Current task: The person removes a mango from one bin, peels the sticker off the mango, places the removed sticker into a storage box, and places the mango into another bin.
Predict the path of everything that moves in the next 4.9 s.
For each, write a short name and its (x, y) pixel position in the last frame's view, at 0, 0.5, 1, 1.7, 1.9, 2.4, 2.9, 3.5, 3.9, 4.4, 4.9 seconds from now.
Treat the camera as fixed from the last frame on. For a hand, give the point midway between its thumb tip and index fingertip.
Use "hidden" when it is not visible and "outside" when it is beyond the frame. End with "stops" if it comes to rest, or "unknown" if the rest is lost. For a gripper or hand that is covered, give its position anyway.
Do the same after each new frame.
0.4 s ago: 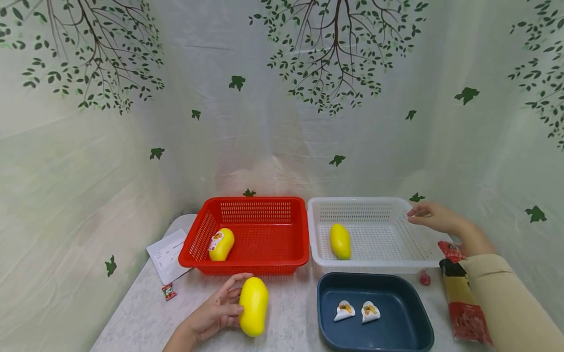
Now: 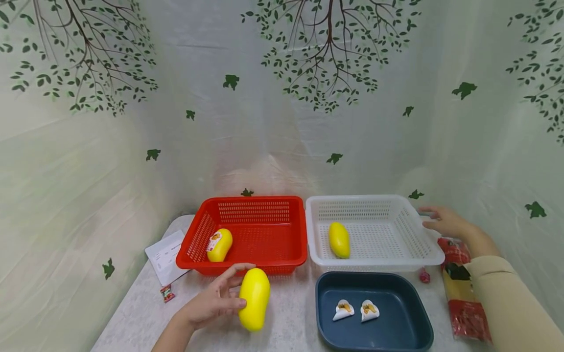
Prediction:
yellow mango: (255, 300) (270, 246) (311, 209) (344, 211) (347, 213) (353, 235) (357, 238) (357, 241) stops
left hand: (243, 280) (258, 232) (303, 198) (339, 201) (342, 204) (350, 223) (352, 228) (349, 229) (351, 226) (351, 225) (340, 229)

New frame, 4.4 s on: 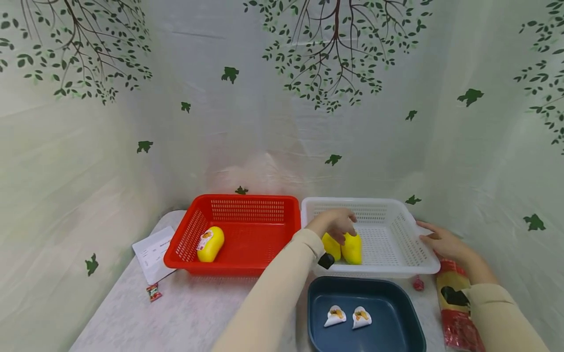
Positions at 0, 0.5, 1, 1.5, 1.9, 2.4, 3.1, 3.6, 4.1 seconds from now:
left hand: (348, 229) (337, 232) (309, 234) (276, 241) (249, 236) (215, 219) (177, 227) (163, 253) (165, 252)
right hand: (410, 230) (404, 228) (386, 222) (360, 219) (342, 219) (313, 220) (286, 225) (273, 230) (255, 232)

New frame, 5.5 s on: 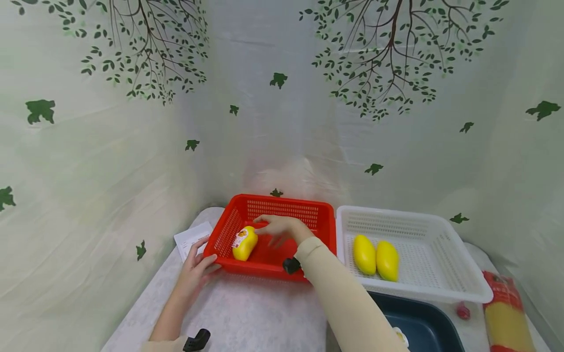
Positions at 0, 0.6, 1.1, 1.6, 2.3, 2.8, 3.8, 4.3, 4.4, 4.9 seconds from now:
yellow mango: (245, 243) (245, 243) (245, 243) (246, 245) (247, 247) (255, 246) (267, 235) (282, 240) (285, 242) (294, 262)
white printed fruit sticker: (240, 239) (240, 239) (240, 239) (239, 241) (240, 247) (247, 243) (259, 230) (274, 234) (277, 235) (287, 256)
right hand: (246, 228) (239, 230) (238, 234) (233, 237) (234, 243) (241, 239) (255, 225) (270, 227) (274, 229) (285, 249)

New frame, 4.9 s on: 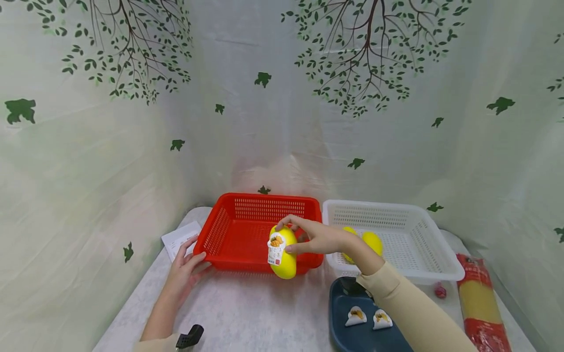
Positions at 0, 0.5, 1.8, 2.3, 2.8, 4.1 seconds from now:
yellow mango: (283, 252) (286, 291) (284, 321) (285, 320) (277, 320) (277, 321)
white printed fruit sticker: (276, 248) (278, 290) (275, 319) (276, 316) stops
left hand: (193, 242) (193, 242) (193, 242) (193, 242) (193, 243) (196, 257)
right hand: (274, 242) (275, 279) (271, 307) (273, 306) (267, 306) (271, 297)

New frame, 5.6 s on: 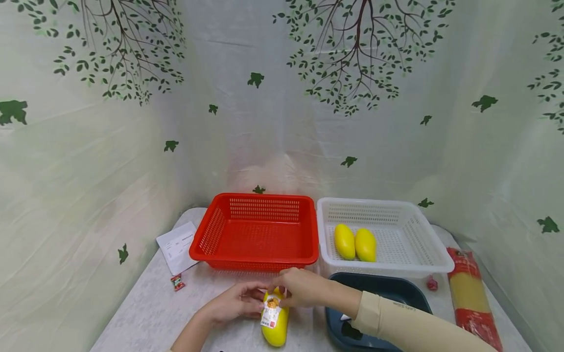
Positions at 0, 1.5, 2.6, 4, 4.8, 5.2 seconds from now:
right hand: (265, 301) (271, 301) (273, 301) (276, 304) (278, 306) (278, 308)

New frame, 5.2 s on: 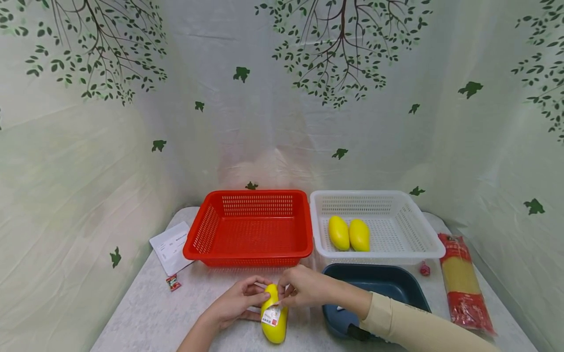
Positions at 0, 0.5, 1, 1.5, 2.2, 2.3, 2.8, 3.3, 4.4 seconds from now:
white printed fruit sticker: (272, 314) (273, 314) (274, 316) (273, 316) (274, 316) (275, 315) (278, 312) (286, 307) (354, 273)
right hand: (273, 304) (272, 304) (271, 304) (271, 305) (275, 304) (275, 302) (277, 299) (282, 291) (348, 268)

